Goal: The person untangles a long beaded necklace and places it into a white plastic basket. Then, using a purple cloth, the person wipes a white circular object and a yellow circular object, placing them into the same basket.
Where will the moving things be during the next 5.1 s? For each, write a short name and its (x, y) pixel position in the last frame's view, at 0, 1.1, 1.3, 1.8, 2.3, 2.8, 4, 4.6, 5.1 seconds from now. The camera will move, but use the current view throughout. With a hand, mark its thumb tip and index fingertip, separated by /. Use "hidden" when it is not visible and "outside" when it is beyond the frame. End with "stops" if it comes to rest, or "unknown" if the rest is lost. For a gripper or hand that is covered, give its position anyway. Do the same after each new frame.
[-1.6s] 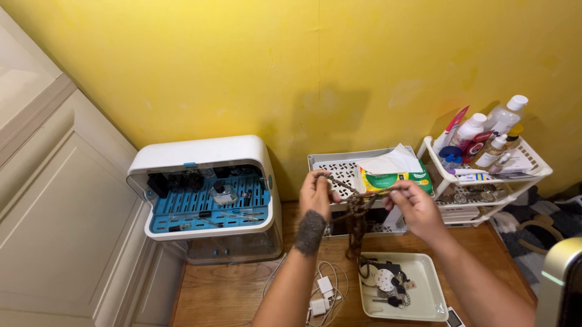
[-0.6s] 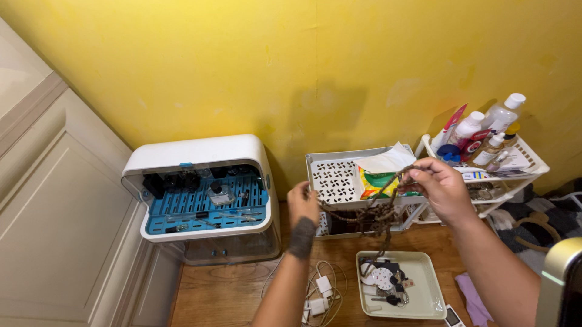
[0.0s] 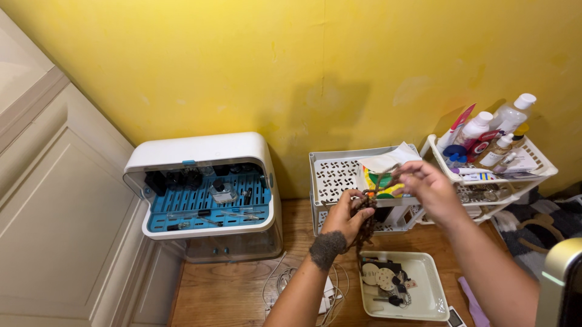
brown beaded necklace: (368, 207) (382, 201) (378, 214) (368, 206) (372, 212) (373, 215) (383, 210) (382, 222) (369, 204)
left hand: (372, 209)/(362, 196) (379, 211)/(376, 203) (378, 212)/(376, 196) (357, 196)/(355, 193) (363, 197)/(360, 193) (380, 212)/(367, 206) (370, 196)/(371, 183) (355, 215)/(359, 212) (327, 196)/(330, 189)
right hand: (405, 176)/(402, 171) (387, 208)/(395, 204) (390, 210)/(393, 204) (401, 207)/(400, 201) (394, 209)/(390, 203) (389, 210)/(386, 199) (377, 223)/(375, 206) (387, 212)/(381, 203) (393, 193)/(394, 185)

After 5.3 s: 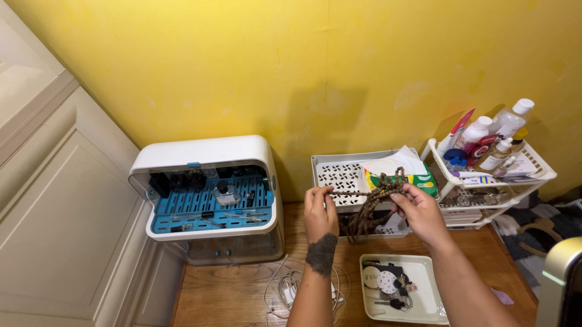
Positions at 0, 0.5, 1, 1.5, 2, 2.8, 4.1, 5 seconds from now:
brown beaded necklace: (373, 202) (373, 221) (369, 210) (363, 217) (356, 203) (385, 183) (374, 203) (366, 204)
left hand: (328, 197)/(331, 189) (372, 211)/(369, 203) (363, 207)/(360, 201) (351, 198)/(349, 188) (319, 187)/(321, 178) (262, 185)/(265, 182) (345, 188)/(351, 181) (325, 186)/(318, 188)
right hand: (395, 195)/(393, 195) (388, 202)/(382, 199) (377, 217)/(392, 185) (382, 214)/(375, 203) (417, 191)/(409, 188) (554, 157)/(547, 161) (401, 155)/(394, 148) (423, 161)/(424, 156)

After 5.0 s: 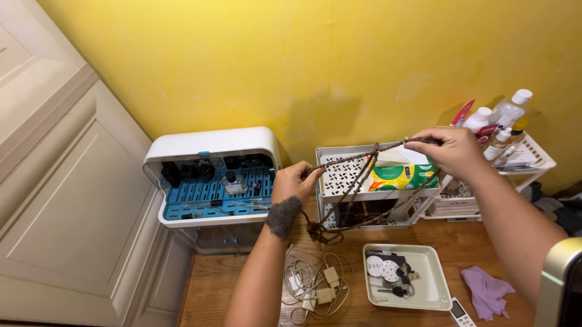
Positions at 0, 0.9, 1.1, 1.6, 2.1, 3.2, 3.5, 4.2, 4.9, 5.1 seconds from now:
brown beaded necklace: (359, 186) (378, 205) (384, 214) (359, 214) (359, 214) (361, 213) (363, 210) (360, 210) (364, 205) (362, 204)
left hand: (321, 169)/(316, 172) (344, 200)/(340, 198) (374, 204)/(372, 196) (366, 179)/(374, 178) (370, 181)/(377, 184) (367, 189)/(367, 191) (371, 185)/(372, 191) (370, 175)/(368, 167) (368, 177)/(366, 170) (368, 179)/(366, 172)
right hand: (412, 147)/(414, 143) (411, 162)/(405, 156) (398, 170)/(392, 165) (413, 181)/(413, 178) (392, 172)/(387, 167) (381, 180)/(376, 179) (392, 172)/(384, 168) (391, 171)/(385, 167) (387, 172)/(386, 166) (391, 168)/(388, 164)

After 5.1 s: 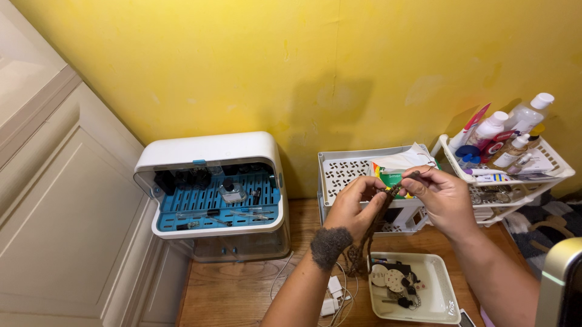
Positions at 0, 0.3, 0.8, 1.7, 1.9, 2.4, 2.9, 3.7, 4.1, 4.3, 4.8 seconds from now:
brown beaded necklace: (375, 223) (376, 225) (386, 217) (390, 204) (378, 234) (361, 241) (363, 247) (366, 228) (368, 230) (368, 228) (350, 246)
left hand: (382, 197)/(380, 188) (355, 206)/(356, 203) (293, 221)/(291, 224) (381, 220)/(382, 227) (387, 211)/(396, 213) (361, 187)/(370, 194) (339, 202)/(337, 211) (366, 228)/(362, 223) (364, 227)/(360, 222) (364, 228)/(361, 220) (321, 213)/(322, 204)
right hand: (407, 184)/(403, 178) (427, 165)/(425, 159) (485, 128)/(482, 130) (453, 132)/(453, 129) (432, 165)/(434, 150) (365, 255)/(353, 237) (374, 233)/(366, 230) (374, 229)/(368, 210) (380, 224)/(372, 218) (382, 223)/(373, 217) (415, 205)/(409, 204)

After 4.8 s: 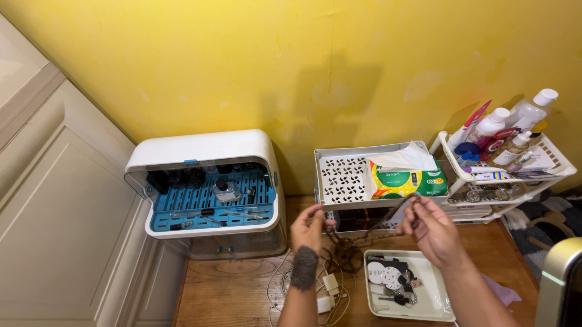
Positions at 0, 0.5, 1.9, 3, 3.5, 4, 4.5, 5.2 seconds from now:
brown beaded necklace: (350, 247) (354, 248) (353, 254) (366, 250) (348, 265) (338, 268) (352, 226) (359, 215)
left hand: (320, 213)/(321, 203) (281, 274)/(279, 265) (370, 163)/(371, 167) (285, 132)/(286, 142) (371, 225)/(369, 201) (368, 229)/(367, 203) (383, 237)/(384, 241) (356, 201)/(345, 215)
right hand: (418, 206)/(412, 205) (481, 167)/(468, 167) (420, 181)/(414, 183) (368, 206)/(373, 214) (366, 197)/(370, 212) (361, 197)/(359, 205) (352, 184)/(349, 195) (401, 192)/(395, 199)

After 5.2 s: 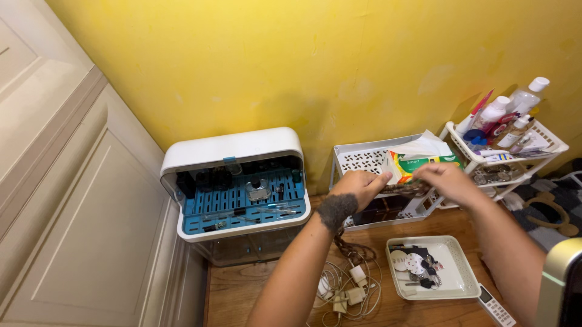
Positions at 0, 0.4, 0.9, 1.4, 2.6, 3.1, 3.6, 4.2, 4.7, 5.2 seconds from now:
brown beaded necklace: (387, 193) (363, 224) (364, 228) (390, 206) (396, 176) (388, 196) (391, 188) (400, 175) (413, 166) (414, 174)
left hand: (390, 176)/(376, 193) (417, 178)/(402, 191) (428, 179)/(413, 184) (398, 153)/(387, 161) (383, 211)/(383, 202) (370, 201)/(373, 202) (361, 197)/(363, 201) (366, 196)/(366, 196) (337, 194)/(339, 192) (348, 198)/(350, 204)
right hand: (420, 171)/(414, 179) (397, 208)/(383, 193) (368, 196)/(364, 192) (380, 183)/(384, 189) (404, 159)/(400, 159) (399, 205)/(396, 196) (402, 180)/(398, 177) (413, 162)/(412, 162) (445, 142)/(446, 139) (456, 136)/(458, 134)

